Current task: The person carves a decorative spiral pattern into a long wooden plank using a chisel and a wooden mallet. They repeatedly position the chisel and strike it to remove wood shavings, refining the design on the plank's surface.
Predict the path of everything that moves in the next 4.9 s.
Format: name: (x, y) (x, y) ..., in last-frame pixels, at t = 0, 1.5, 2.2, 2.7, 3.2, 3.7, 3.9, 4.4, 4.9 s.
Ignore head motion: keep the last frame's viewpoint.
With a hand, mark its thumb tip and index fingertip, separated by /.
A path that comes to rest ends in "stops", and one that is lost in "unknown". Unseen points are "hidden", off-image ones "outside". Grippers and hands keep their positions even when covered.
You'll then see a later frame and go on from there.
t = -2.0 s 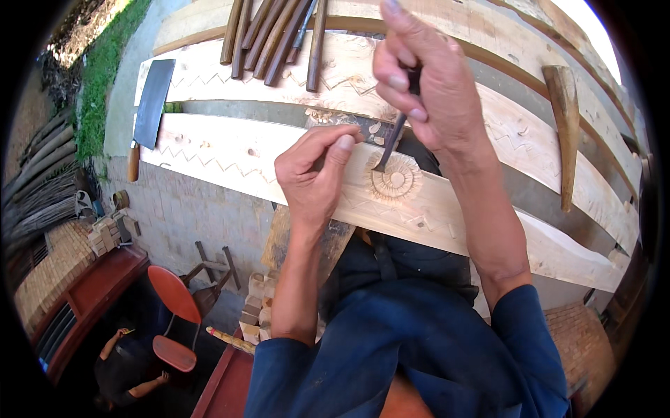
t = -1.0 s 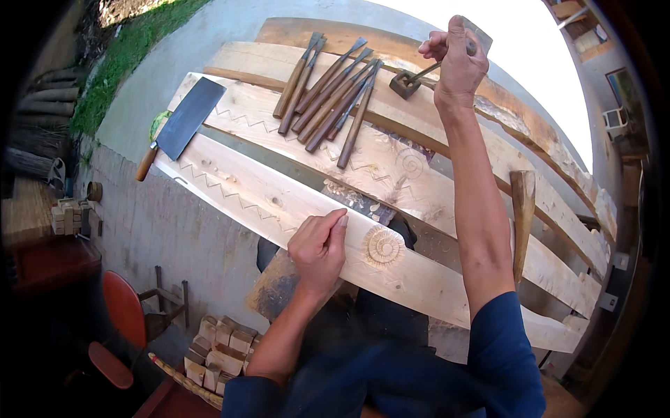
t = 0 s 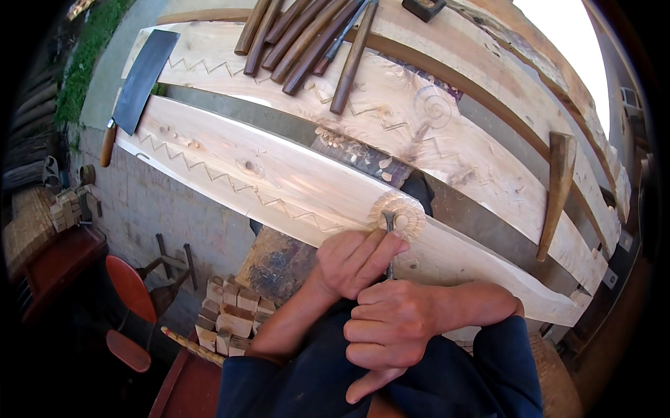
wood-handled carving chisel: (389, 278) (380, 279) (382, 274) (382, 264) (382, 286) (382, 283) (381, 280) (378, 290) (378, 287)
left hand: (401, 244)/(398, 231) (398, 247)/(393, 233) (396, 244)/(391, 230) (396, 240)/(392, 226) (399, 254)/(393, 240) stops
right hand: (346, 388)/(384, 341) (315, 383)/(364, 343) (320, 384)/(372, 340) (320, 381)/(364, 335) (332, 398)/(376, 353) (337, 393)/(371, 349) (335, 393)/(371, 348) (330, 387)/(365, 351) (333, 383)/(363, 347)

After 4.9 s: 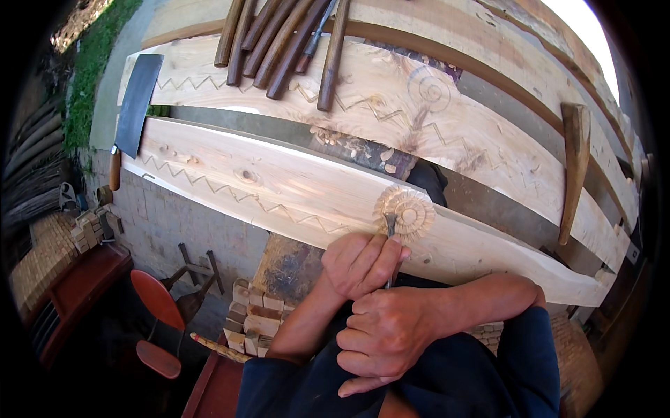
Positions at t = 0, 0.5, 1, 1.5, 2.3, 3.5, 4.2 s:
wood-handled carving chisel: (387, 286) (390, 273) (426, 140) (415, 151) (416, 157) (401, 161) (412, 156)
left hand: (405, 244)/(398, 236) (399, 236)/(394, 233) (394, 199)/(397, 182) (390, 191)/(393, 174) (389, 193)/(392, 180) stops
right hand: (345, 385)/(374, 349) (328, 390)/(368, 345) (446, 10)/(418, 105) (419, 6)/(418, 111) (436, 10)/(428, 144) (366, 47)/(390, 154) (421, 3)/(424, 140)

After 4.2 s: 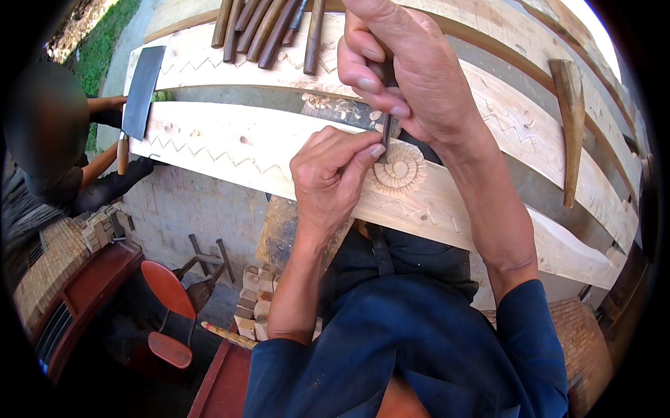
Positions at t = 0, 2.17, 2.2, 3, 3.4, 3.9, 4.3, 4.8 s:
wood-handled carving chisel: (388, 99) (392, 231) (392, 231) (387, 228) (378, 225) (402, 107) (383, 97) (385, 111)
left hand: (375, 148)/(377, 133) (397, 197)/(391, 182) (397, 196)/(391, 182) (397, 194)/(389, 182) (394, 197)/(383, 180) (371, 153)/(365, 139) (377, 149)/(376, 133) (377, 149)/(376, 133)
right hand: outside/(385, 68) (360, 361)/(392, 306) (360, 361)/(393, 306) (353, 357)/(387, 304) (330, 343)/(367, 296) outside/(368, 82) outside/(354, 70) outside/(344, 72)

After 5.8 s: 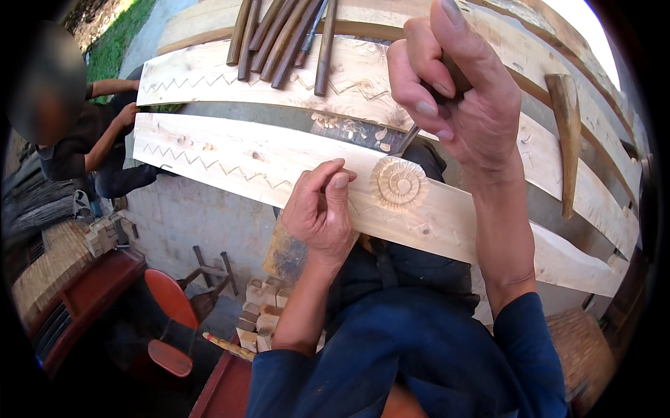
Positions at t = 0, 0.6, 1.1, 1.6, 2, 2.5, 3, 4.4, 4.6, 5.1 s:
wood-handled carving chisel: (429, 110) (410, 252) (404, 249) (401, 244) (381, 288) (367, 142) (369, 145) (364, 150) (364, 150) (353, 147)
left hand: (345, 174)/(336, 159) (419, 225)/(412, 210) (413, 218)/(405, 210) (412, 217)/(403, 210) (401, 207)/(381, 189) (376, 170)/(373, 161) (377, 167)/(374, 157) (374, 171)/(371, 165) (374, 171)/(370, 165) (379, 175)/(372, 172)
right hand: (464, 1)/(439, 99) (386, 375)/(424, 321) (390, 383)/(417, 313) (375, 359)/(405, 312) (321, 376)/(370, 293) (292, 53)/(335, 119) (282, 62)/(310, 121) (267, 93)/(324, 142) (270, 88)/(326, 140) (263, 109)/(327, 156)

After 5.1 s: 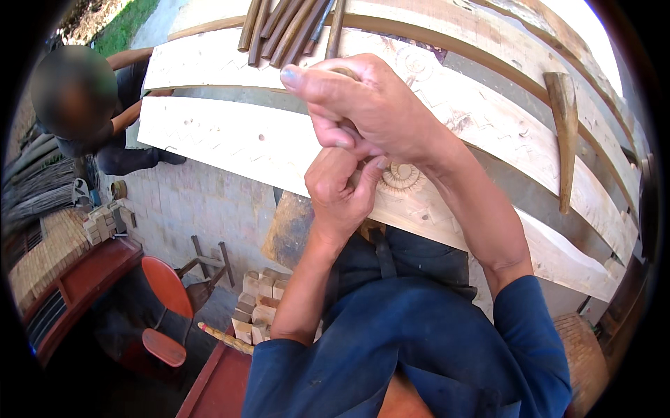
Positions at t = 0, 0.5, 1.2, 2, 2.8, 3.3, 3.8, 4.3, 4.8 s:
wood-handled carving chisel: (358, 127) (415, 230) (413, 223) (392, 229) (414, 239) (415, 233) (410, 227) (372, 116) (364, 133)
left hand: (382, 160)/(374, 156) (405, 198)/(404, 188) (406, 197)/(401, 186) (400, 195)/(392, 185) (414, 208)/(407, 199) (410, 202)/(405, 195) (407, 199)/(401, 189) (385, 161)/(379, 151) (378, 158)/(371, 143)
right hand: (278, 80)/(334, 131) (415, 354)/(431, 298) (428, 350)/(433, 287) (359, 329)/(390, 293) (407, 358)/(421, 303) (422, 350)/(426, 296) (419, 321)/(421, 290) (283, 85)/(312, 103) (267, 72)/(293, 90)

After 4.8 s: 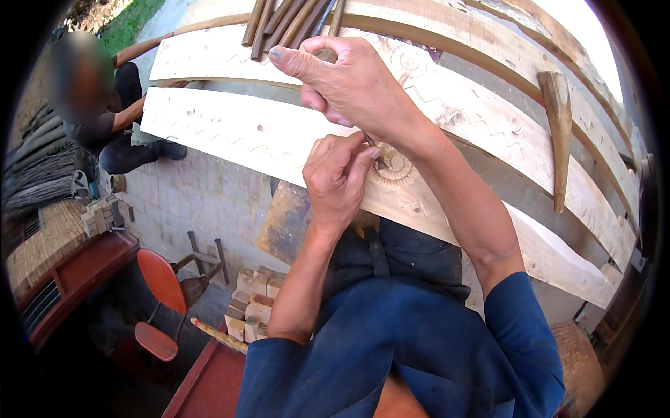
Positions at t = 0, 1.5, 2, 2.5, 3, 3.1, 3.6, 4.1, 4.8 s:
wood-handled carving chisel: (358, 123) (336, 100) (335, 101) (356, 143) (418, 213) (417, 212) (413, 211) (404, 215) (407, 238)
left hand: (372, 150)/(366, 136) (371, 153)/(365, 147) (370, 153)/(365, 149) (379, 173)/(370, 165) (402, 199)/(411, 186) (404, 198)/(413, 184) (405, 199)/(409, 183) (412, 196)/(406, 191) (412, 208)/(411, 194)
right hand: (268, 60)/(291, 81) (254, 83)/(287, 105) (255, 83)/(292, 107) (280, 158)/(332, 167) (448, 325)/(443, 282) (450, 322)/(444, 278) (436, 312)/(441, 275) (415, 303)/(421, 279) (377, 340)/(415, 302)

